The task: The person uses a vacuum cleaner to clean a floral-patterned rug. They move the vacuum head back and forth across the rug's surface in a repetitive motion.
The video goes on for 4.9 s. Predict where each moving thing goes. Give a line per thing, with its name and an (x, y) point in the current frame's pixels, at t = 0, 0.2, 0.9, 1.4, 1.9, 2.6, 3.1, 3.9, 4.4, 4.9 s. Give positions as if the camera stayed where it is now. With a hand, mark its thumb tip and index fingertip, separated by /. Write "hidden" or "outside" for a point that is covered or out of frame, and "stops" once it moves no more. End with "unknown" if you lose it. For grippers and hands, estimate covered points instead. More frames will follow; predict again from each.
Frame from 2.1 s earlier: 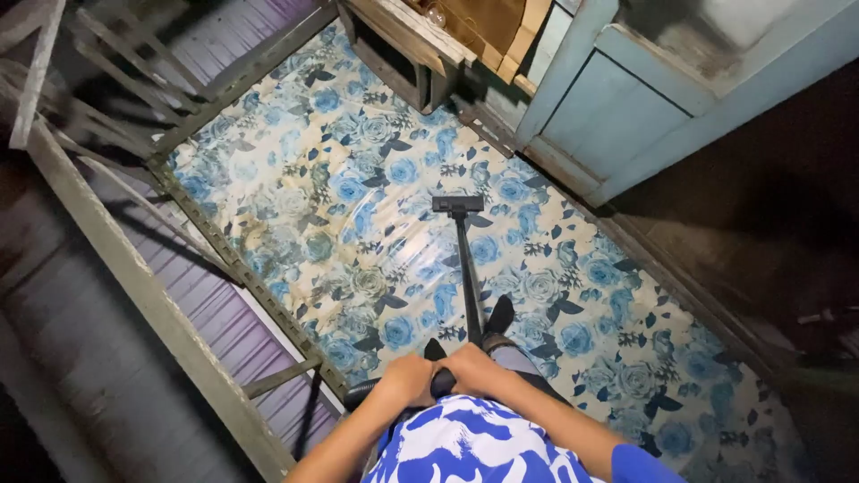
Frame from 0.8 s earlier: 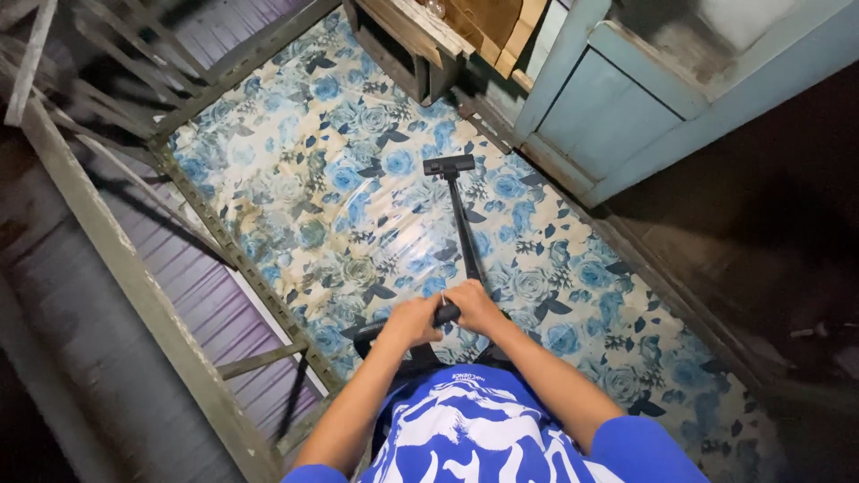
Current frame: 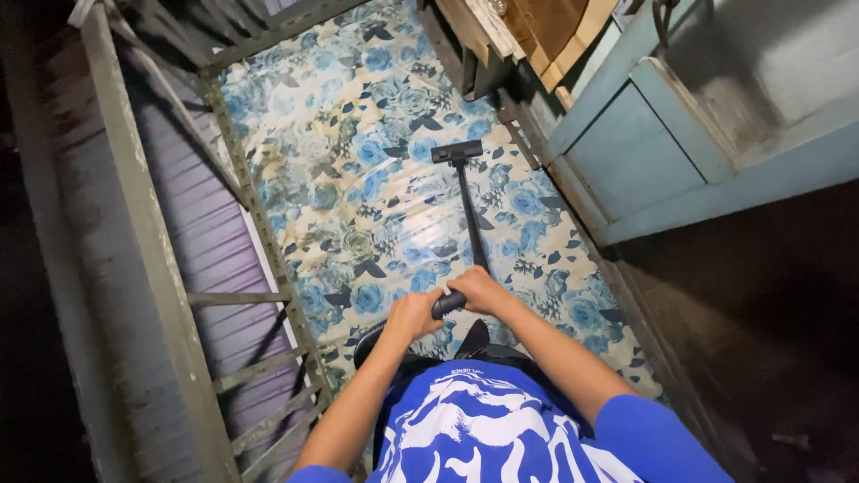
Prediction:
black vacuum cleaner wand with floor head and hose: (471, 217) (472, 227) (470, 216) (470, 236) (439, 182) (393, 132) (399, 148) (399, 141) (375, 139) (359, 192)
left hand: (440, 326)/(442, 296) (441, 334)/(442, 302) (465, 326)/(453, 301) (471, 360)/(459, 330) (449, 287)/(437, 269) (374, 221)/(374, 204) (372, 261)/(376, 238) (367, 251)/(369, 234) (337, 235)/(346, 212) (291, 299)/(309, 278)
right hand: (467, 305)/(453, 294) (465, 309)/(453, 300) (483, 299)/(467, 293) (482, 336)/(475, 325) (468, 271)/(455, 254) (407, 219)/(391, 202) (404, 255)/(390, 239) (403, 238)/(390, 231) (367, 230)/(361, 218) (334, 291)/(326, 279)

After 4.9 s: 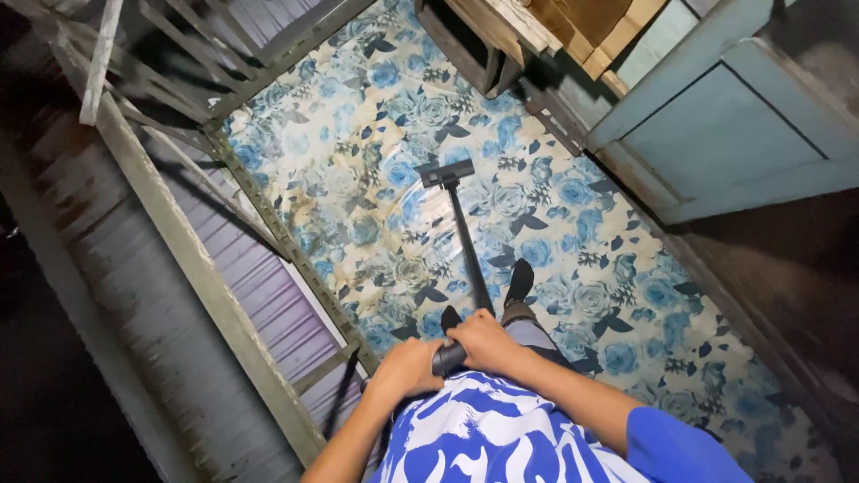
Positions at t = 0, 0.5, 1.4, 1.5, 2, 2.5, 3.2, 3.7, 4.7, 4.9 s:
black vacuum cleaner wand with floor head and hose: (467, 247) (460, 217) (468, 212) (471, 225) (475, 250) (476, 204) (509, 221) (551, 293) (523, 220) (527, 240)
left hand: (441, 385)/(443, 353) (428, 340)/(429, 308) (444, 333)/(445, 299) (438, 350)/(442, 318) (422, 376)/(432, 340) (440, 318)/(448, 289) (478, 338)/(478, 307) (520, 444)/(519, 400) (481, 340)/(486, 310) (471, 370)/(475, 342)
right hand: (467, 358)/(454, 346) (454, 316)/(442, 303) (464, 313)/(456, 299) (464, 328)/(456, 315) (452, 359)/(445, 346) (462, 301)/(457, 285) (497, 316)/(486, 297) (545, 415)/(533, 398) (505, 323)/(498, 309) (493, 348)/(504, 345)

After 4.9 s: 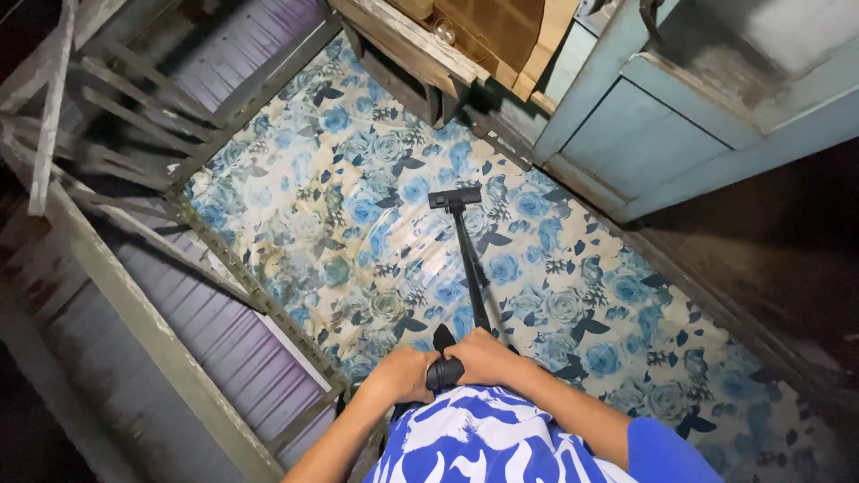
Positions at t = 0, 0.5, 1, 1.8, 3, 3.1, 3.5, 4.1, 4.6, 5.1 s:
black vacuum cleaner wand with floor head and hose: (468, 266) (471, 216) (520, 292) (543, 278) (550, 316) (549, 310) (500, 251) (468, 254) (442, 250) (437, 239)
left hand: (429, 402)/(432, 372) (451, 332)/(452, 305) (507, 437)/(505, 399) (551, 406)/(539, 375) (587, 460)/(562, 432) (587, 450)/(561, 422) (541, 359)/(517, 338) (485, 379)/(478, 344) (443, 370)/(448, 332) (438, 352)/(443, 315)
right hand: (450, 376)/(461, 371) (467, 310)/(465, 305) (527, 408)/(517, 396) (562, 373)/(548, 359) (571, 418)/(562, 410) (570, 408)/(559, 399) (536, 328)/(514, 314) (485, 339)/(487, 340) (467, 347)/(452, 342) (459, 331)/(445, 325)

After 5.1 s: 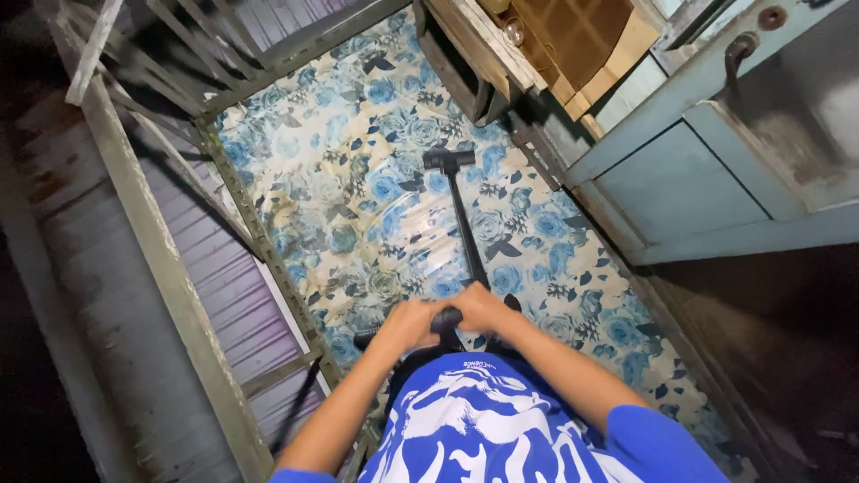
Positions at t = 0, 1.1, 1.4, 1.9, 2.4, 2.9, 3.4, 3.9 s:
black vacuum cleaner wand with floor head and hose: (464, 228) (472, 250) (467, 217) (475, 244) (478, 213) (492, 245) (500, 225) (518, 230)
left hand: (439, 338)/(452, 303) (438, 377)/(446, 344) (441, 334)/(441, 304) (436, 371)/(446, 349) (447, 321)/(453, 294) (444, 361)/(457, 328) (459, 337)/(472, 307) (478, 342)/(486, 313)
right hand: (461, 324)/(449, 315) (463, 365)/(444, 351) (460, 318)/(447, 307) (451, 354)/(454, 354) (462, 306)/(455, 298) (464, 344)/(467, 340) (478, 324)/(472, 315) (495, 326)/(486, 317)

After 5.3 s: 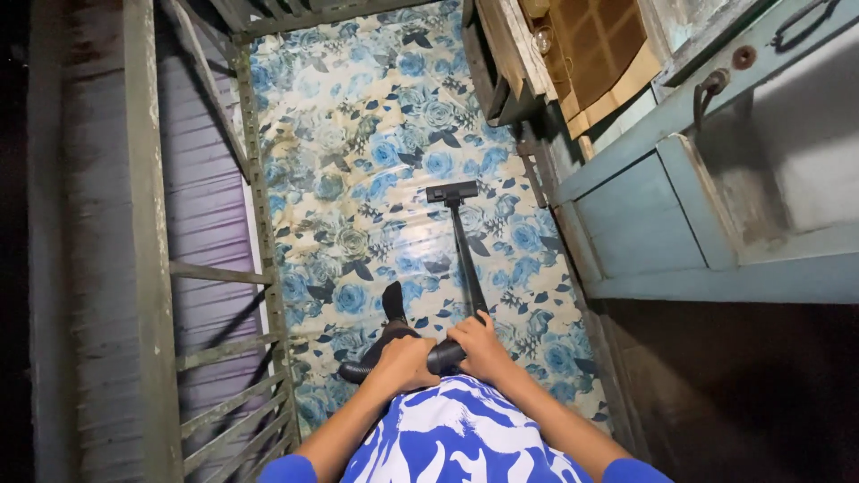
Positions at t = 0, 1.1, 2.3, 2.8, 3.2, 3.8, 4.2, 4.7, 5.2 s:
black vacuum cleaner wand with floor head and hose: (467, 258) (435, 208) (425, 125) (434, 130) (417, 124) (404, 153) (398, 176) (402, 152) (397, 174)
left hand: (438, 381)/(432, 359) (405, 320)/(405, 301) (401, 221)/(400, 206) (410, 233)/(408, 217) (392, 221)/(392, 202) (363, 253)/(367, 231) (348, 276)/(358, 254) (364, 248)/(371, 224) (338, 282)/(345, 265)
right hand: (462, 360)/(449, 340) (435, 306)/(419, 292) (421, 212)/(415, 204) (429, 224)/(424, 216) (410, 211)/(407, 204) (390, 243)/(382, 233) (383, 265)/(374, 256) (389, 238)/(381, 225) (366, 261)/(369, 265)

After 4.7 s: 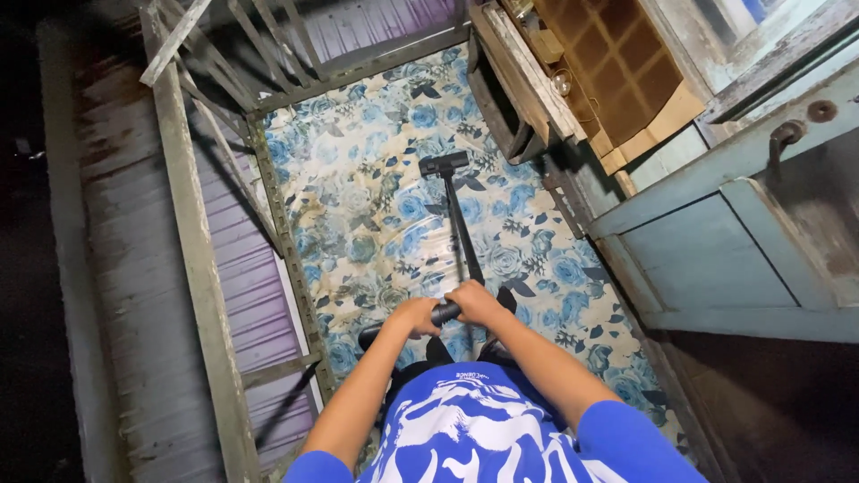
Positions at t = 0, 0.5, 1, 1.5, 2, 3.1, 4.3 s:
black vacuum cleaner wand with floor head and hose: (460, 228) (467, 258) (465, 246) (467, 231) (473, 260) (479, 244) (521, 245)
left hand: (441, 335)/(440, 304) (431, 383)/(431, 360) (433, 359)/(437, 329) (436, 338)/(439, 309) (431, 378)/(434, 357) (437, 346)/(451, 317) (524, 348)/(512, 323)
right hand: (460, 316)/(449, 303) (450, 351)/(454, 356) (456, 338)/(446, 326) (458, 321)/(449, 308) (451, 354)/(459, 353) (464, 338)/(454, 327) (526, 326)/(519, 310)

